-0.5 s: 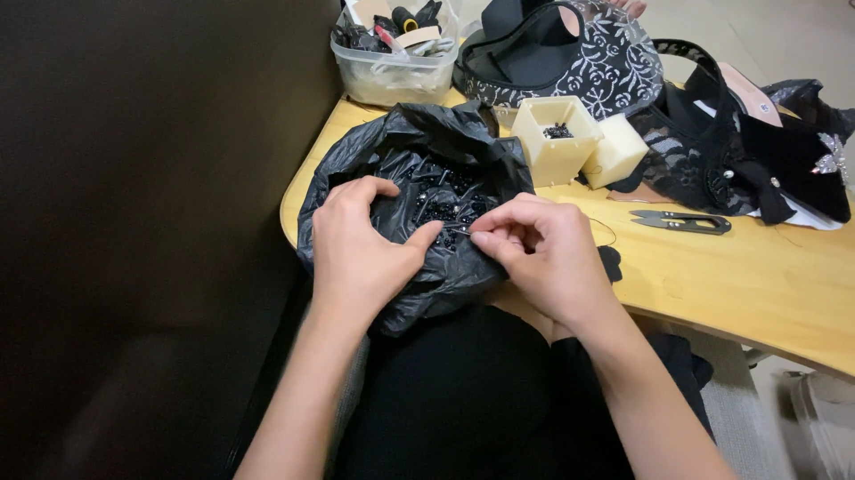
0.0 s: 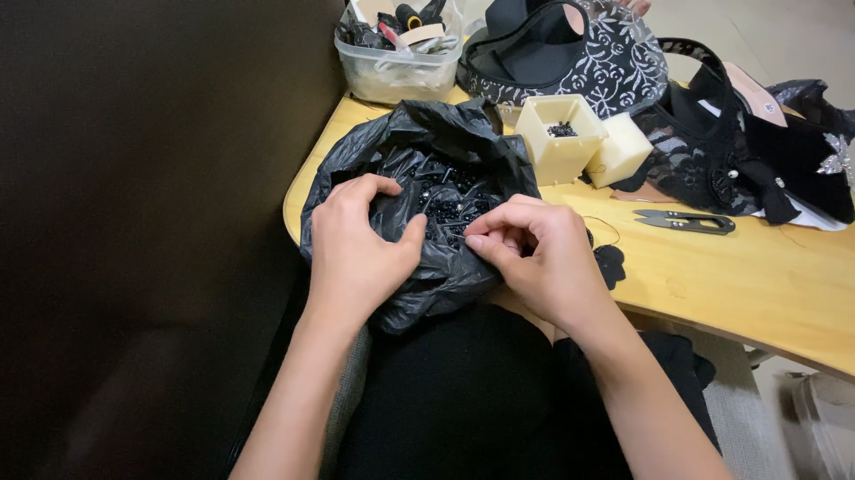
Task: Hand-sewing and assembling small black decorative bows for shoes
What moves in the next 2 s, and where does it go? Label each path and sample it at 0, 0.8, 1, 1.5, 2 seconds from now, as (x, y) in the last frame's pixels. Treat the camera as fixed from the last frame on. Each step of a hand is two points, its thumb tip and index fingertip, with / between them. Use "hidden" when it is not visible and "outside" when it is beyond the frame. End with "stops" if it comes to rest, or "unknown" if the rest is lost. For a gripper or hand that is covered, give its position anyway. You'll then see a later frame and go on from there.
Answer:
thin sewing needle with thread: (458, 232) (448, 235) (443, 235) (446, 240) (442, 219)
right hand: (474, 245)/(464, 236) (465, 245)/(455, 240) (460, 250)/(447, 237) (463, 253)/(453, 245) (457, 229)/(452, 223)

